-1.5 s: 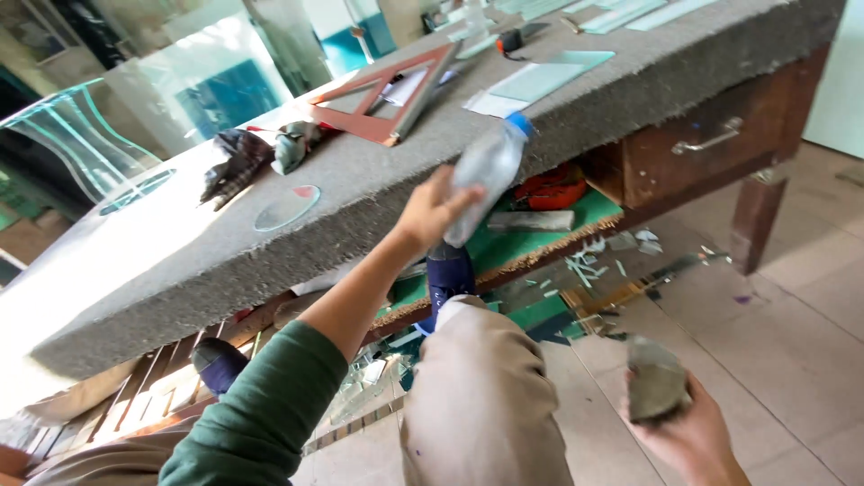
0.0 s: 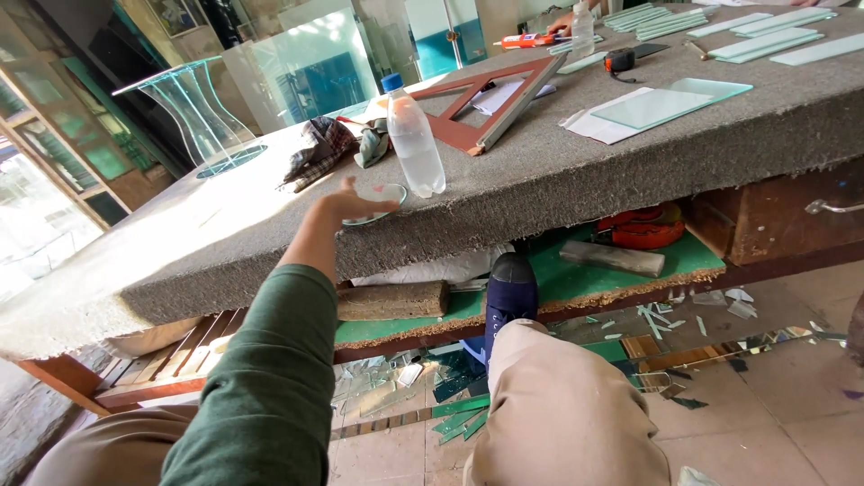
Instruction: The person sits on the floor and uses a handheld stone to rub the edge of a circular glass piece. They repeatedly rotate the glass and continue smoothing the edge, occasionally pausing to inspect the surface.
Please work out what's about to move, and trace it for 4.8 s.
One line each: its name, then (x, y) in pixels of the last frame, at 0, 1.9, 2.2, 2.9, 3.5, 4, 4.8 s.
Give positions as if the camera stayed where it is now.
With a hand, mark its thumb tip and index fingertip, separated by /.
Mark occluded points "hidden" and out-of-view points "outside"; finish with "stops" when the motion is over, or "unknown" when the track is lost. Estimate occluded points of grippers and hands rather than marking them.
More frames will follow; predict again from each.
gray half-round grinding stone: hidden hidden hidden hidden (193, 343) (237, 339) (224, 395)
clear circular glass disc: (370, 204) (365, 205) (373, 212) (285, 308) (191, 414) (256, 403) (267, 418)
left hand: (399, 207)/(353, 184) (345, 204)/(316, 211) (354, 212)/(345, 211) (296, 306)/(293, 282) (235, 374)/(224, 357) (286, 373)/(278, 350) (287, 380)/(285, 361)

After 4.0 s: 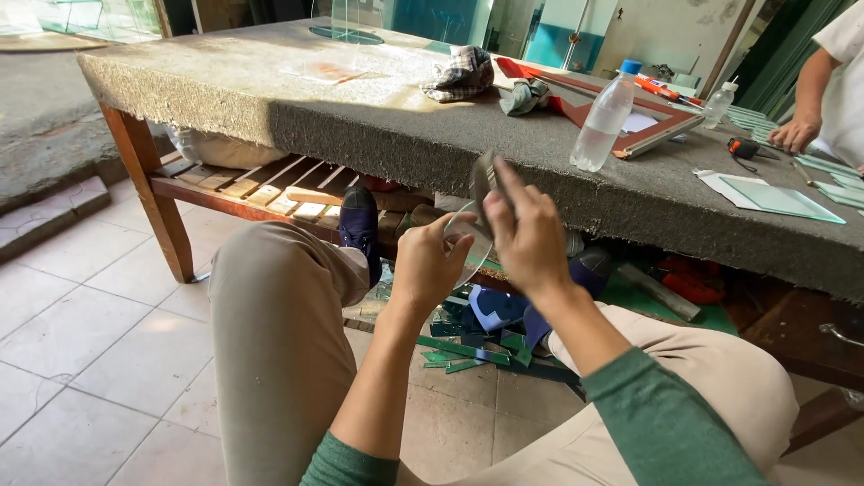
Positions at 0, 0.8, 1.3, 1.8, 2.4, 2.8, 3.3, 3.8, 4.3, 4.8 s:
gray half-round grinding stone: (489, 193) (463, 226) (473, 221) (469, 224) (497, 215) (474, 231) (476, 227) (481, 225) (481, 218) (491, 220)
clear circular glass disc: (459, 246) (443, 262) (442, 267) (448, 268) (456, 259) (445, 261) (449, 261) stops
left hand: (468, 238)/(468, 219) (454, 244)/(457, 230) (463, 251)/(466, 235) (462, 256)/(464, 241) (464, 254)/(469, 236) (460, 249)/(464, 228) (461, 249)/(468, 229) (461, 251)/(468, 229) (462, 251)/(465, 236) (465, 253)/(471, 239)
right hand: (488, 203)/(488, 163) (475, 226)/(477, 185) (485, 218)/(486, 185) (479, 229)/(479, 186) (497, 215)/(498, 185) (487, 226)/(487, 194) (490, 227)/(489, 191) (492, 223)/(490, 192) (487, 222)/(489, 187) (496, 217)/(496, 186)

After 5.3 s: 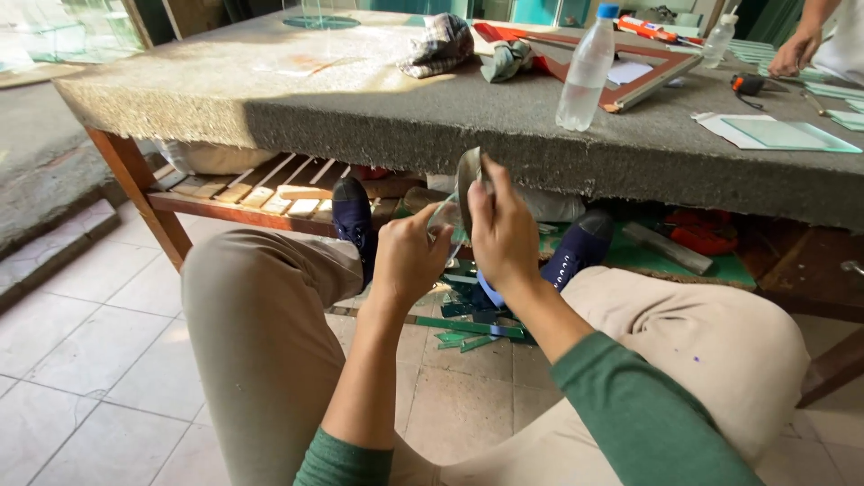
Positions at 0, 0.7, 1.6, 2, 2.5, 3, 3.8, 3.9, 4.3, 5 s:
gray half-round grinding stone: (471, 192) (510, 209) (470, 182) (454, 191) (454, 189) (465, 188) (537, 199) (536, 197) (539, 190) (492, 186)
clear circular glass disc: (440, 232) (444, 211) (446, 209) (443, 227) (434, 226) (443, 228) (463, 210) (461, 211) (457, 204) (454, 219)
left hand: (450, 226)/(454, 207) (445, 207)/(444, 182) (450, 215)/(444, 183) (453, 219)/(455, 191) (446, 215)/(449, 187) (456, 225)/(461, 199) (459, 220)/(463, 189) (455, 218)/(457, 187) (445, 211)/(432, 190) (463, 222)/(459, 184)
right hand: (471, 187)/(471, 156) (524, 168)/(509, 172) (461, 188)/(472, 142) (458, 191)/(466, 146) (460, 188)/(467, 147) (474, 185)/(481, 147) (557, 162)/(541, 166) (556, 159)/(544, 161) (562, 166)/(557, 160) (495, 185)/(503, 144)

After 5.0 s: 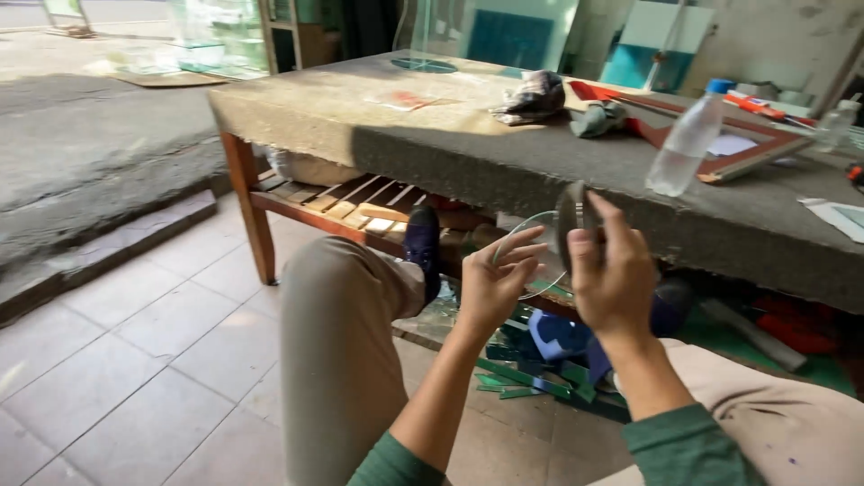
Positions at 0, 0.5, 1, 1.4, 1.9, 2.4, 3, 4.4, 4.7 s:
gray half-round grinding stone: (576, 231) (573, 232) (574, 229) (560, 226) (549, 232) (549, 245) (571, 230) (572, 230) (578, 232)
clear circular glass disc: (532, 257) (538, 268) (532, 267) (533, 266) (525, 267) (523, 278) (531, 277) stops
left hand: (539, 261)/(542, 225) (540, 271)/(549, 260) (531, 268)/(545, 247) (536, 273)/(542, 266) (532, 275)/(534, 271) (536, 283)/(538, 273) (533, 279)/(540, 271) (530, 281)/(533, 265) (535, 284)/(539, 270)
right hand: (581, 230)/(593, 193) (571, 238)/(579, 203) (571, 236)/(577, 202) (556, 246)/(567, 206) (552, 244)/(561, 208) (559, 242)/(565, 208) (563, 240)/(571, 209) (563, 229)/(568, 211) (573, 227)/(576, 208)

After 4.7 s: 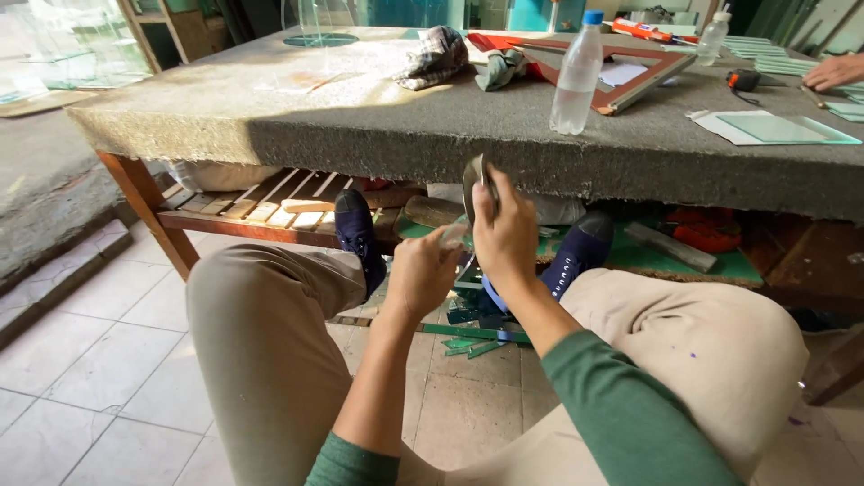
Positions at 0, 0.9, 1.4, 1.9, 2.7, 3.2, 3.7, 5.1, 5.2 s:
gray half-round grinding stone: (478, 193) (467, 220) (481, 214) (479, 206) (498, 201) (505, 227) (503, 228) stops
clear circular glass disc: (452, 244) (452, 248) (459, 248) (448, 245) (455, 240) (459, 232) (461, 241) (474, 274) (474, 276)
left hand: (457, 250)/(459, 235) (454, 250)/(459, 229) (450, 252)/(455, 245) (444, 250)/(454, 224) (450, 247)/(461, 224) (453, 237)/(458, 195) (442, 248)/(454, 200) (455, 283)/(471, 238) (453, 287)/(470, 242)
right hand: (470, 189)/(473, 169) (465, 213)/(471, 188) (482, 207)/(483, 196) (475, 200)/(477, 184) (491, 186)/(490, 192) (519, 188)/(495, 206) (516, 183)/(494, 186) (501, 174)/(479, 204) (515, 181)/(494, 208)

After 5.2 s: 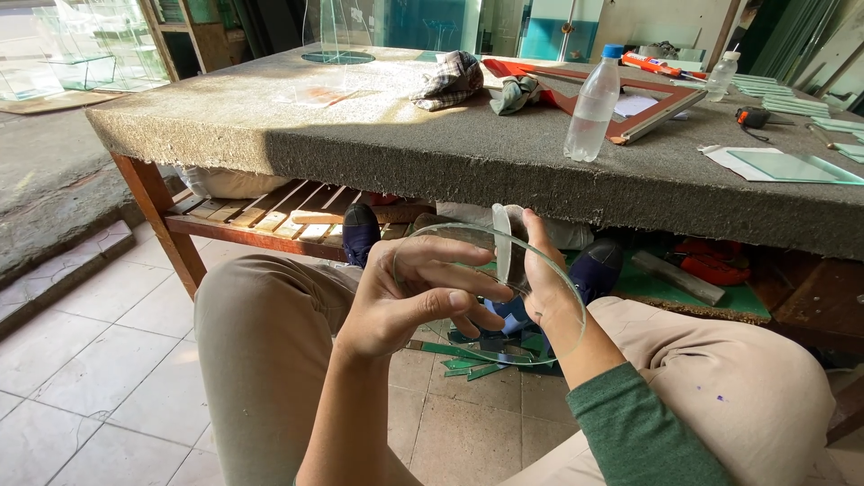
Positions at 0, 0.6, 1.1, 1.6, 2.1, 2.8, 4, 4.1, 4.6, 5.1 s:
clear circular glass disc: (490, 293) (481, 303) (479, 287) (489, 267) (493, 252) (489, 248) (481, 242) (476, 234) (415, 194) (404, 195)
left hand: (469, 304)/(487, 259) (458, 312)/(476, 268) (452, 294)/(472, 242) (455, 268)/(477, 218) (464, 248)/(483, 194) (455, 247)/(478, 190) (442, 245)/(467, 180) (438, 234)/(461, 177) (404, 225)/(388, 214) (377, 219)/(378, 208)
right hand: (527, 202)/(504, 227) (511, 192)/(520, 225) (520, 195)/(492, 224) (524, 208)/(499, 219) (525, 209)/(498, 222) (514, 202)/(484, 226) (508, 210)/(477, 216) (508, 208)/(473, 217) (517, 218)/(496, 239) (518, 222)/(499, 243)

